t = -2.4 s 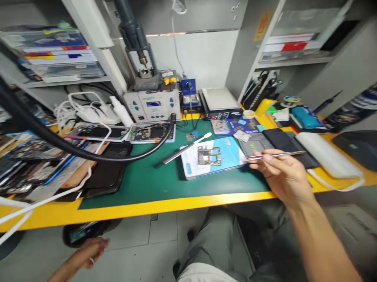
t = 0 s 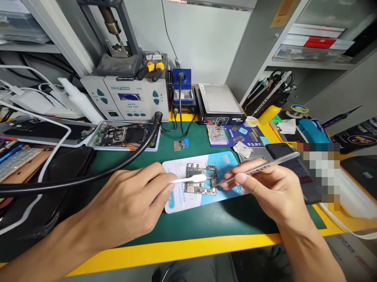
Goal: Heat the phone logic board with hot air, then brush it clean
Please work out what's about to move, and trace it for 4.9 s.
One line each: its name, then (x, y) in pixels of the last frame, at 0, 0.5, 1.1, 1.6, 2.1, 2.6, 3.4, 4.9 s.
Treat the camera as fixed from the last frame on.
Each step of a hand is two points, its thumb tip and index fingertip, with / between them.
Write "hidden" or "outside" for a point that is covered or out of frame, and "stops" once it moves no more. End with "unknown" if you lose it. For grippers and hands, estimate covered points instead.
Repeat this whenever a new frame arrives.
metal tweezers: (258, 169) (258, 179) (255, 179) stops
white toothbrush with dark handle: (171, 182) (175, 191) stops
left hand: (166, 185)/(170, 190) (166, 192)/(172, 197) (164, 192)/(170, 199) (164, 192)/(171, 199) (165, 191)/(176, 196) (166, 191)/(175, 197) (164, 192)/(177, 195) (163, 193)/(173, 198)
right hand: (233, 174)/(233, 176) (227, 184)/(226, 190) (226, 185)/(225, 193) (225, 186)/(225, 192) stops

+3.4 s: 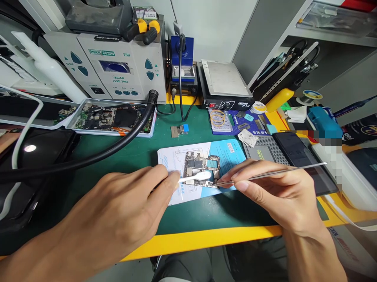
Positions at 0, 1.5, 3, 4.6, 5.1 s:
metal tweezers: (270, 174) (270, 172) (311, 170) (282, 163) (287, 162)
white toothbrush with dark handle: (174, 181) (175, 180) (188, 134) (174, 153) (174, 153)
left hand: (160, 184)/(174, 186) (158, 184)/(170, 189) (214, 159)/(210, 148) (66, 241)/(61, 239) unknown
right hand: (229, 181)/(232, 186) (230, 180)/(233, 185) (288, 177)/(264, 166) (259, 161)/(262, 158) (257, 159)/(263, 161)

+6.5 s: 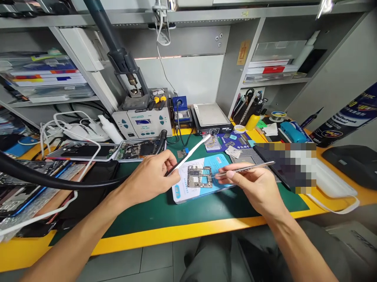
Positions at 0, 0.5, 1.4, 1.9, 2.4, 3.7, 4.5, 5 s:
metal tweezers: (244, 168) (236, 174) (236, 182) (236, 182) (234, 179) (233, 176) (232, 172) (231, 169)
white toothbrush with dark handle: (186, 157) (185, 168) (182, 175) stops
left hand: (178, 170)/(170, 171) (178, 173)/(176, 176) (171, 179)/(176, 180) (167, 181)/(176, 180) (167, 181)/(178, 181) (168, 182)/(178, 181) (165, 184)/(176, 184) (162, 184)/(172, 185)
right hand: (224, 171)/(224, 170) (213, 177)/(212, 184) (215, 182)/(209, 184) (214, 179)/(208, 185) (212, 180)/(207, 183) (212, 178)/(209, 183) (210, 175)/(210, 182) (209, 175)/(209, 184)

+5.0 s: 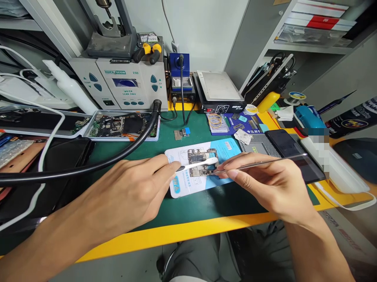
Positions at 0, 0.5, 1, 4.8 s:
metal tweezers: (260, 163) (257, 160) (256, 160) (285, 180)
white toothbrush with dark handle: (184, 168) (184, 167) (183, 168) (170, 158)
left hand: (155, 176)/(169, 175) (151, 177)/(166, 182) (145, 179)/(166, 178) unknown
right hand: (223, 168)/(224, 181) (221, 164)/(223, 175) (225, 164)/(225, 172) (264, 178)/(257, 171)

